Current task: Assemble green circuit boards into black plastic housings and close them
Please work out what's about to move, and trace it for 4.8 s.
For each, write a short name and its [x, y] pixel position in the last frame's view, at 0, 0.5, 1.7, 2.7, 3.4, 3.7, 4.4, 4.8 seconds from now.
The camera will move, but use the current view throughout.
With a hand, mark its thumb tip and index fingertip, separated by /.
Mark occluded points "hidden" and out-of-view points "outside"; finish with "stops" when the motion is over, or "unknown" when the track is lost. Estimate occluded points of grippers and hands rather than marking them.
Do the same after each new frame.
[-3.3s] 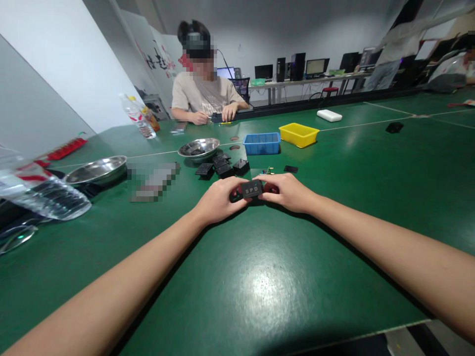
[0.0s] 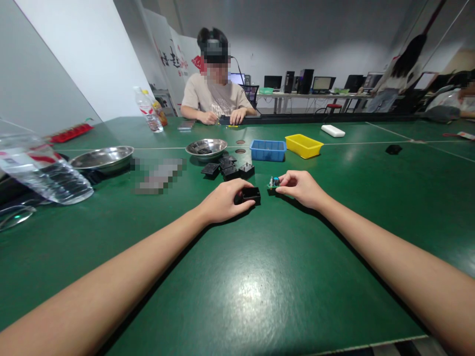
green circuit board: [274, 184] [274, 184] [261, 191] [260, 191] [258, 190] [259, 190] stops
left hand: [254, 203]/[255, 191] [254, 202]/[254, 191] [256, 199]/[256, 189] [255, 199]/[255, 190] [254, 194]/[244, 202] [254, 193]/[244, 202] [257, 198]/[256, 183] [257, 199]/[256, 188]
right hand: [276, 191]/[283, 188] [276, 192]/[284, 191] [266, 200]/[264, 187] [266, 200]/[264, 188] [263, 193]/[265, 199] [261, 199]/[264, 197] [266, 191]/[270, 197] [266, 193]/[265, 186]

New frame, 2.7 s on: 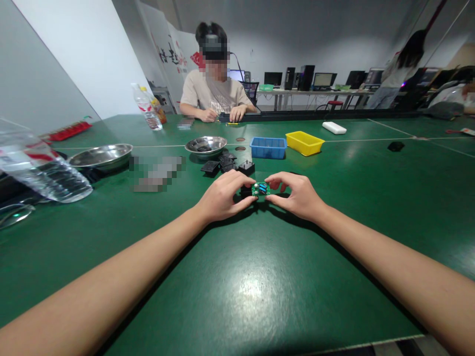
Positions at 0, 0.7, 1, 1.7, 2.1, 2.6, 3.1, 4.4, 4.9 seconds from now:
green circuit board: [260, 189] [258, 188] [259, 188] [261, 189] [261, 191] [261, 193] [269, 183] [276, 182] [275, 181]
left hand: [255, 197]/[255, 188] [255, 192]/[245, 199] [254, 190]/[244, 200] [257, 196]/[256, 181] [258, 197]/[256, 186] [259, 200]/[258, 188] [256, 199]/[252, 180] [251, 199]/[250, 188] [250, 200]/[251, 187]
right hand: [266, 197]/[264, 186] [263, 191]/[265, 197] [261, 197]/[265, 195] [266, 189]/[271, 195] [266, 191]/[265, 184] [263, 200]/[258, 189] [270, 190]/[270, 184] [276, 187]/[275, 177] [276, 187]/[276, 177]

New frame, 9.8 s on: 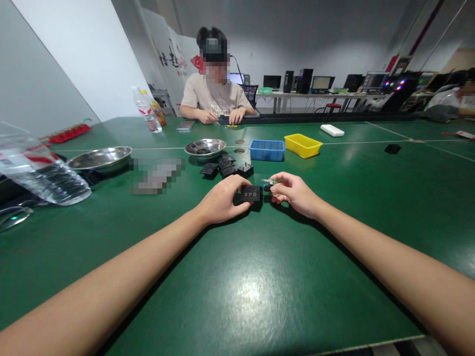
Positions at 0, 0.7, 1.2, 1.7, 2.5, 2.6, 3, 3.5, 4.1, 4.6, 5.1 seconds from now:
green circuit board: [268, 185] [267, 189] [262, 194] [263, 192] [259, 191] [260, 190] [263, 186] [259, 196] stops
left hand: [249, 201]/[251, 191] [251, 202]/[252, 190] [252, 204]/[253, 192] [248, 205]/[252, 193] [257, 211]/[255, 198] [255, 212]/[254, 198] [251, 206]/[251, 196] stops
right hand: [270, 191]/[270, 182] [266, 201]/[268, 187] [268, 200]/[265, 191] [266, 200]/[266, 189] [264, 201]/[261, 188] [264, 200]/[262, 188] [265, 197]/[264, 185] [264, 202]/[257, 193] [265, 199]/[265, 194] stops

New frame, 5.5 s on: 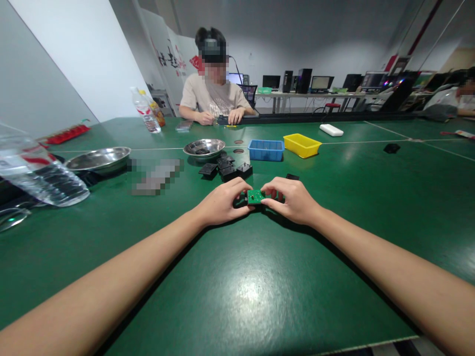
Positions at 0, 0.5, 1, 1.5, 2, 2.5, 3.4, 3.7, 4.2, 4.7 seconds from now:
flat black plastic lid: [292, 177] [292, 177] [292, 177] [292, 177] [292, 179] [282, 187] [276, 190] [272, 185] [266, 185] [257, 194]
left hand: [253, 207]/[253, 198] [253, 208]/[253, 198] [254, 208]/[253, 198] [253, 207]/[252, 194] [253, 207]/[251, 198] [253, 206]/[251, 198] [253, 207]/[251, 197] [253, 207]/[251, 197] [256, 208]/[253, 193] [254, 202]/[255, 189]
right hand: [262, 201]/[262, 197] [262, 202]/[262, 198] [264, 200]/[260, 196] [264, 202]/[255, 191] [288, 184]/[285, 175] [279, 192]/[275, 188] [275, 193]/[266, 189] [275, 183]/[275, 182] [270, 186]/[271, 177] [262, 193]/[265, 186]

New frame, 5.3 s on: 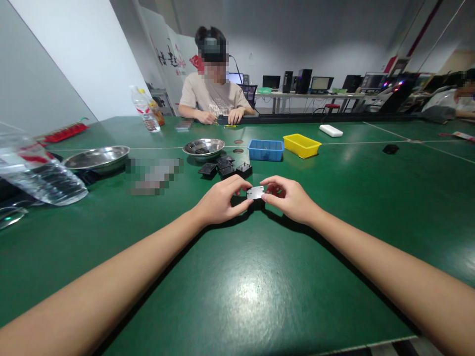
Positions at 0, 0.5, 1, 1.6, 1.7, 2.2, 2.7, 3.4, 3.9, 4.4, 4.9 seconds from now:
black plastic housing: [256, 203] [256, 202] [256, 201] [256, 200] [256, 200] [255, 200] [256, 201] [257, 200] [251, 186] [245, 178] [237, 176]
flat black plastic lid: [255, 193] [255, 194] [256, 196] [256, 195] [256, 196] [255, 195] [256, 197] [257, 195] [251, 182] [244, 174] [236, 173]
right hand: [262, 197]/[259, 188] [261, 199]/[258, 191] [261, 199]/[258, 194] [261, 200]/[258, 194] [261, 200]/[258, 195] [264, 199]/[259, 192] [265, 201]/[259, 200] [265, 201]/[259, 199] [265, 203]/[259, 202] [265, 205]/[262, 206] [245, 173]/[241, 173]

